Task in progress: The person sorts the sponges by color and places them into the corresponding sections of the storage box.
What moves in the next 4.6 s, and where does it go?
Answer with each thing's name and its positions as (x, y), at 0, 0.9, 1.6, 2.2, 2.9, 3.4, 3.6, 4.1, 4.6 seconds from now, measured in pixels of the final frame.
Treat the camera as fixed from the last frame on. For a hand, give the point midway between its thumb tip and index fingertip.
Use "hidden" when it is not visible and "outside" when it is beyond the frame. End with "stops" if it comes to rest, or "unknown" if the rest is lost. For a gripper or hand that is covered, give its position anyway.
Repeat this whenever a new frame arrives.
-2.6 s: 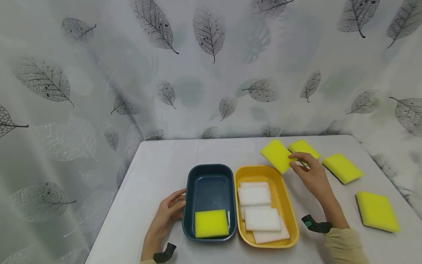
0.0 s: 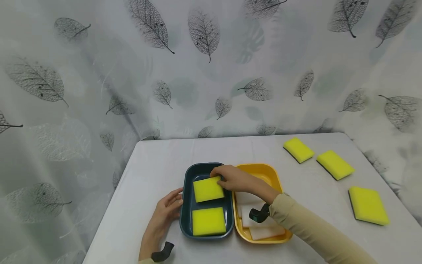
yellow scouring sponge: (208, 189) (207, 199) stops
yellow scouring sponge: (299, 150) (299, 150) (299, 150) (299, 150) (299, 150) (299, 150) (295, 148) (291, 147) (287, 148)
right hand: (215, 181) (214, 190) (213, 192) (227, 168) (264, 144) (284, 145) (289, 145) (292, 147) (294, 147)

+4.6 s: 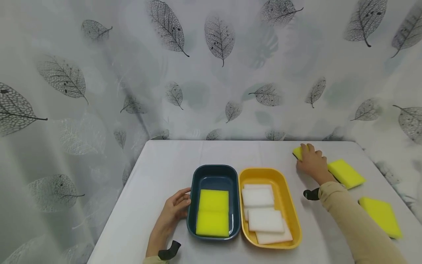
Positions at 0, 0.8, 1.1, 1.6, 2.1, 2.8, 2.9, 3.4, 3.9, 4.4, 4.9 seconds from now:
yellow scouring sponge: (301, 153) (284, 149) (270, 146) (250, 151) (237, 155) (223, 164) (221, 165) (217, 173) (215, 173) (213, 176) (213, 177)
right hand: (303, 153) (285, 149) (271, 147) (250, 153) (237, 158) (222, 170) (220, 172) (215, 177) (212, 178) stops

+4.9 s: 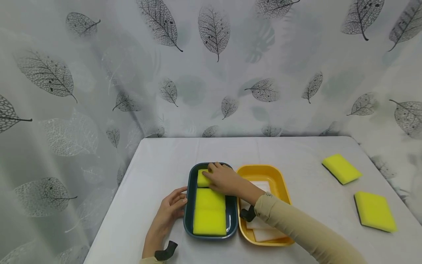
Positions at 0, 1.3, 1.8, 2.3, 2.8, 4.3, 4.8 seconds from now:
right hand: (207, 179) (211, 187) (212, 186) (212, 187) (213, 186) (303, 154) (339, 159)

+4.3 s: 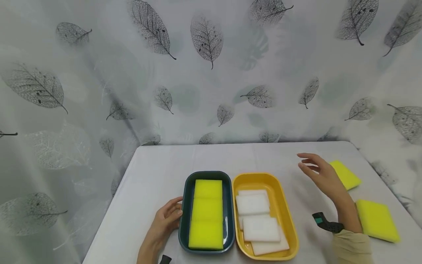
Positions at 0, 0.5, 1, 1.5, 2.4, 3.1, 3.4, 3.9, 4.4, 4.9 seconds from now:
yellow scouring sponge: (345, 175) (338, 175) (337, 174) (335, 172) (309, 159) (285, 159) (269, 164) (248, 169) (228, 175) (211, 184)
right hand: (301, 161) (338, 165) (344, 174) (344, 174) (313, 163) (289, 164) (273, 169) (253, 174) (232, 180) (216, 186)

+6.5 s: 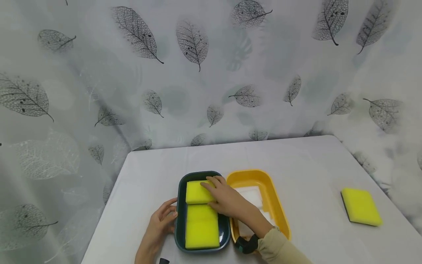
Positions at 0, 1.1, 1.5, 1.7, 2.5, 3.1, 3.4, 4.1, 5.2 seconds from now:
yellow scouring sponge: (361, 207) (361, 207) (361, 207) (361, 207) (358, 204) (354, 202) (345, 196) (298, 181) (256, 187)
right hand: (206, 193) (291, 174) (324, 176) (348, 182) (364, 208) (361, 208) (350, 198) (300, 182) (258, 192)

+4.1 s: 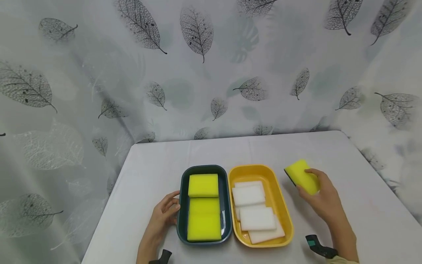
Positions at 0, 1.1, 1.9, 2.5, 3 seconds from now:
yellow scouring sponge: (303, 177) (259, 183) (226, 196) (206, 210) (204, 211)
right hand: (305, 179) (262, 188) (230, 203) (210, 216) (207, 217)

